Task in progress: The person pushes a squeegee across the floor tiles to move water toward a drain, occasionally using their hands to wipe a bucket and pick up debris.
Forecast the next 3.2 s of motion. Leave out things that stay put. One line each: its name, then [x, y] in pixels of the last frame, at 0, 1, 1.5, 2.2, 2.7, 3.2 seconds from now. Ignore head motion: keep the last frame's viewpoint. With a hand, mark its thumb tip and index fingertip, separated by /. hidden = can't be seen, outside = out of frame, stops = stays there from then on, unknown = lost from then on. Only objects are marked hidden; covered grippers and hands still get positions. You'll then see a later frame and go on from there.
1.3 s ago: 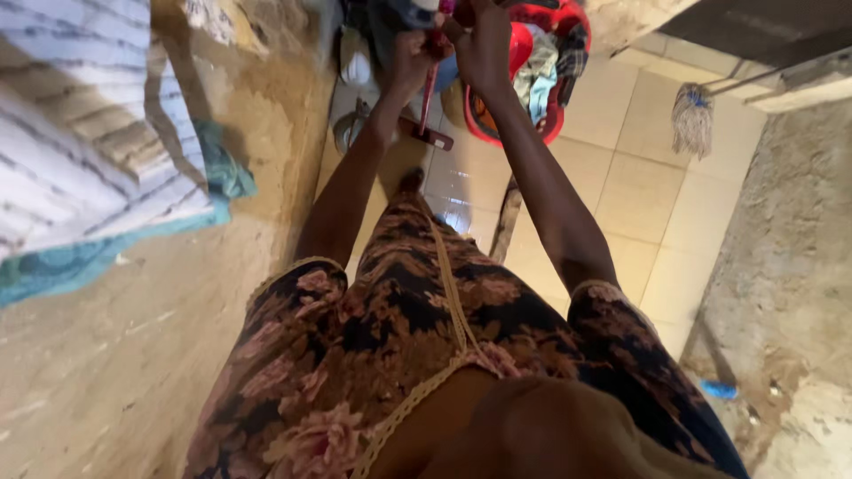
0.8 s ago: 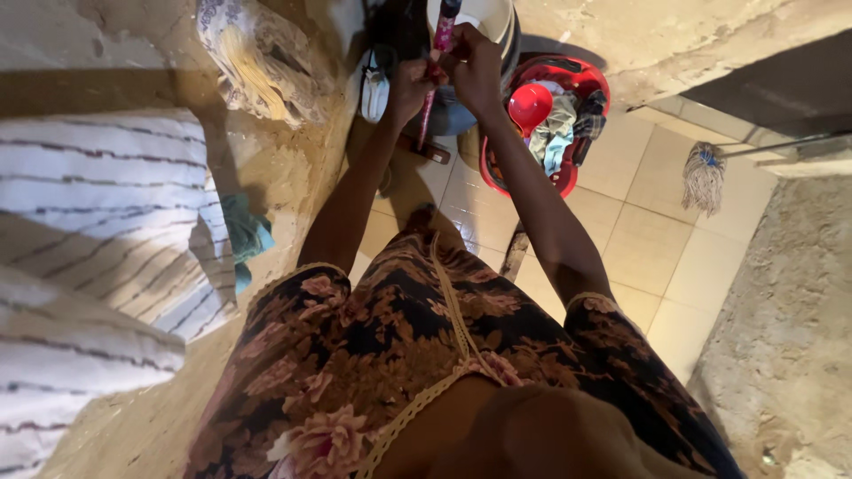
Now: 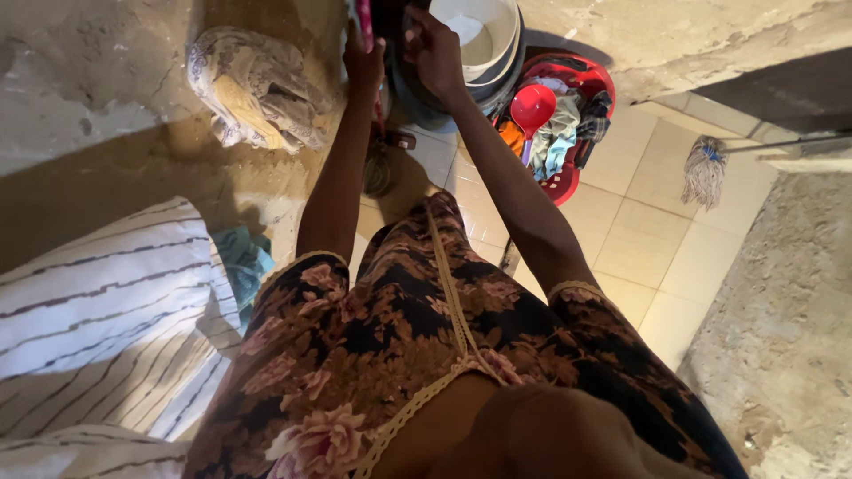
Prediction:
pink-handled floor squeegee: [377, 96] outside stops
left hand: [383, 37]/[354, 12] [591, 166]/[607, 153] [715, 259]/[726, 257] [819, 260]/[826, 258] outside outside
right hand: [418, 38]/[408, 8] [633, 213]/[632, 205] [744, 323]/[737, 314] outside outside outside

